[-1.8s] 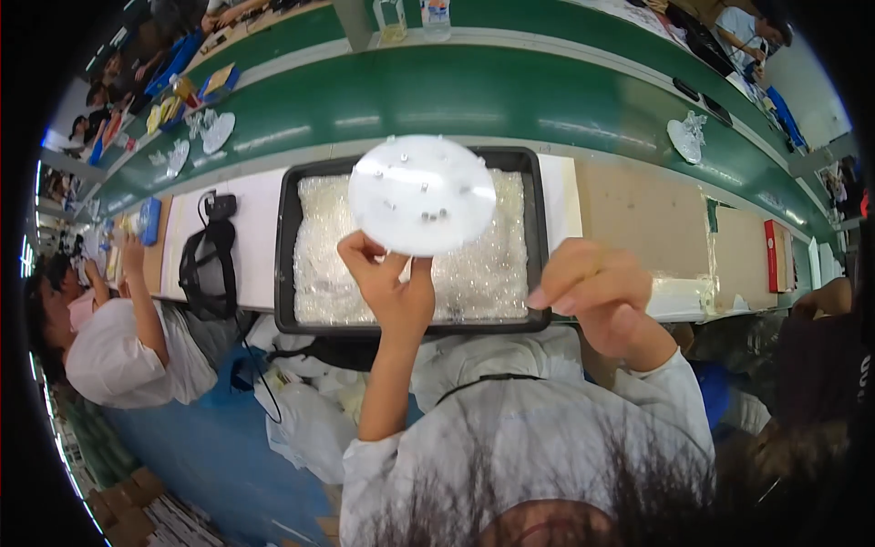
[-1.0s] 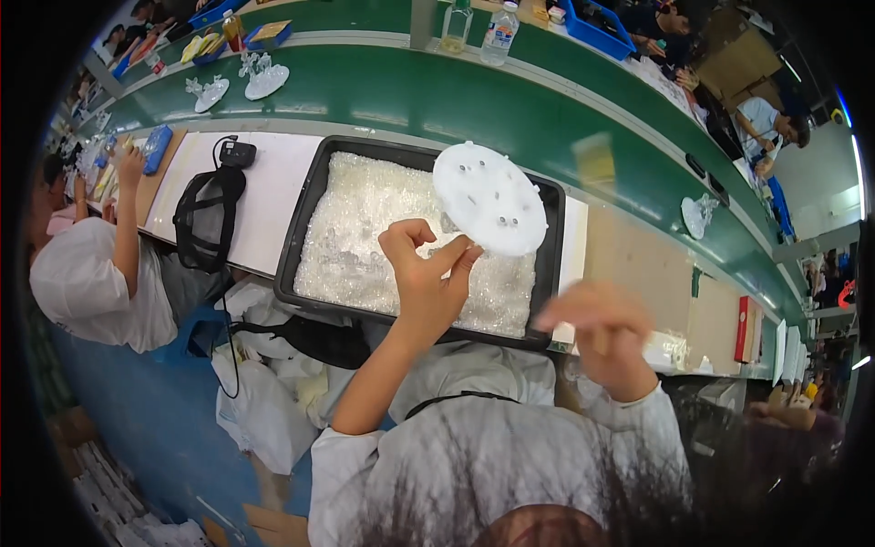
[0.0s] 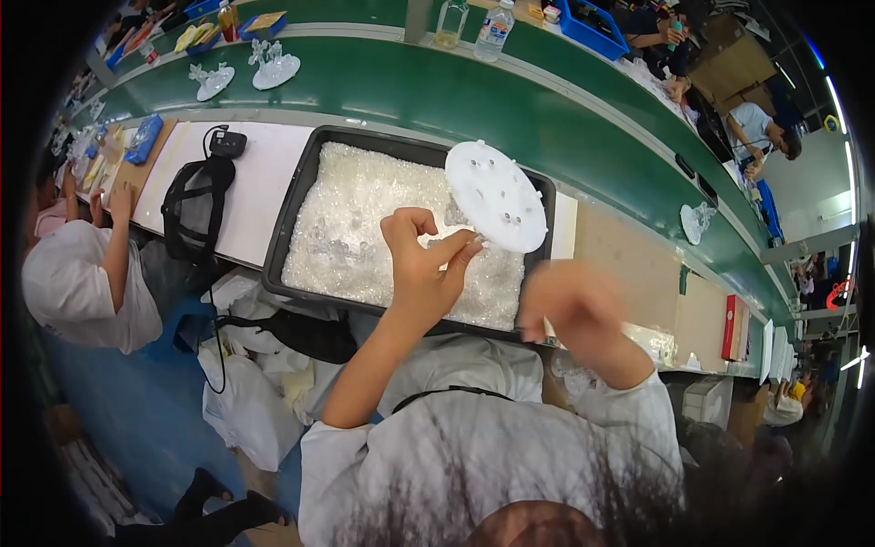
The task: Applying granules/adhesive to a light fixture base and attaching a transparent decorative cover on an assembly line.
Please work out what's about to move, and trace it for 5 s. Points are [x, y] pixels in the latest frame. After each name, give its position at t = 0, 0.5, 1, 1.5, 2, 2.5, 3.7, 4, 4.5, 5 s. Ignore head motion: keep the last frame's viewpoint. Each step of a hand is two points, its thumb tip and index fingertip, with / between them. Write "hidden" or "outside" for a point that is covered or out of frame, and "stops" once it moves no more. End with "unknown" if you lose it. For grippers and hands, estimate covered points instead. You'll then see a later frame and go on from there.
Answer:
clear figurine ornament on round white base: [495, 197] [498, 204] [490, 210] [499, 217] [489, 234] [487, 257] [487, 230] [493, 226] [507, 225] [520, 224]
thin wooden paintbrush: [527, 213] [521, 217] [609, 176] [696, 207] [532, 208] [591, 169] [528, 205] [524, 199] [557, 202] [570, 199]
left hand: [473, 248]/[467, 238] [473, 259]/[465, 245] [462, 243]/[457, 230] [448, 231]/[462, 219] [407, 205]/[448, 195] [415, 206]/[453, 205] [451, 217]/[451, 217] [454, 200]/[465, 218] [432, 247]/[466, 250] [419, 239]/[412, 240]
right hand: [580, 286]/[534, 315] [633, 270]/[589, 308] [644, 274]/[603, 307] [650, 257]/[612, 283] [619, 240]/[603, 268] [611, 220]/[606, 252] [544, 225]/[505, 224] [540, 231]/[514, 226] [566, 234]/[543, 225] [580, 237]/[558, 225]

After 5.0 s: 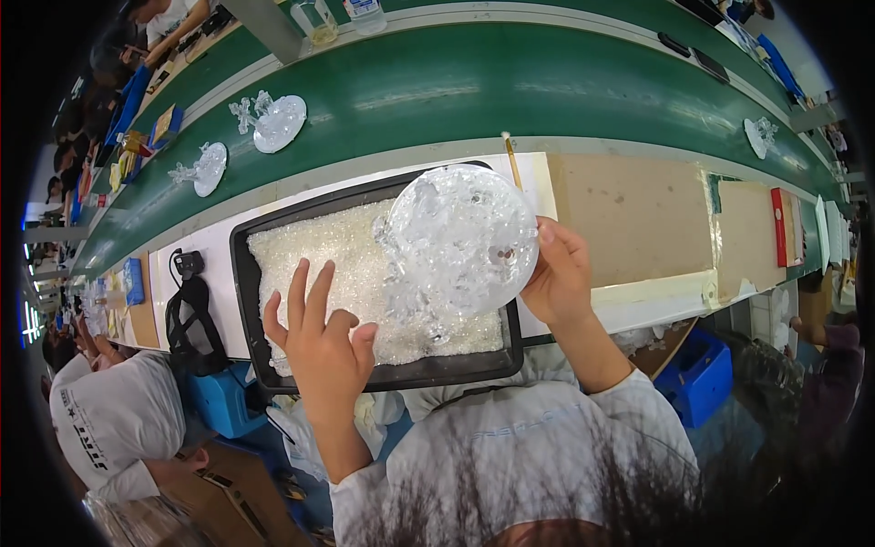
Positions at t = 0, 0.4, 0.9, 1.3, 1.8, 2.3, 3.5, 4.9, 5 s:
clear figurine ornament on round white base: [459, 242] [446, 256] [432, 253] [397, 270] [396, 279] [397, 281] [382, 284] [593, 87] [593, 87]
clear figurine ornament on round white base: [278, 122] [278, 122] [278, 122] [278, 122] [278, 122] [278, 122] [278, 122] [400, 83] [400, 70]
thin wooden paintbrush: [517, 178] [514, 192] [508, 196] [595, 218] [487, 300] [499, 278] [484, 276] [585, 295] [584, 307]
left hand: [353, 314]/[347, 316] [317, 313]/[327, 334] [339, 301]/[325, 241] [320, 291]/[309, 249] [324, 291]/[315, 256] [329, 291]/[323, 258] [343, 334]/[328, 281] [379, 59]/[372, 50] [371, 45]/[368, 24]
right hand: [547, 227]/[512, 220] [534, 251]/[496, 244] [514, 266]/[480, 255] [634, 334]/[602, 296] [596, 348]/[561, 320] [596, 337]/[569, 307] [597, 324]/[563, 296] [657, 297]/[634, 291] [621, 311]/[612, 301]

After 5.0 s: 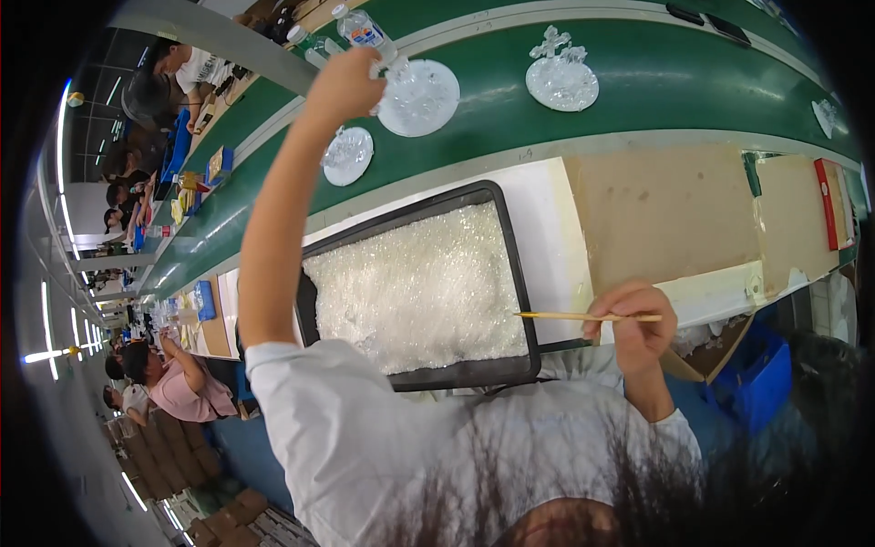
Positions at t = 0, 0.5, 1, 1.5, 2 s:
clear figurine ornament on round white base: [417, 97] [414, 267] [432, 273] [415, 258] [440, 267]
thin wooden paintbrush: [588, 316] [524, 320] [467, 323] [495, 329] [522, 335]
left hand: [380, 83]/[374, 62] [376, 292]/[386, 250] [387, 267]/[404, 240] [388, 271]/[403, 245] [422, 266]/[439, 253]
right hand: [625, 319]/[617, 309] [507, 361]/[501, 358] [490, 334]/[485, 330] [502, 344]/[495, 341] [504, 340]/[497, 338]

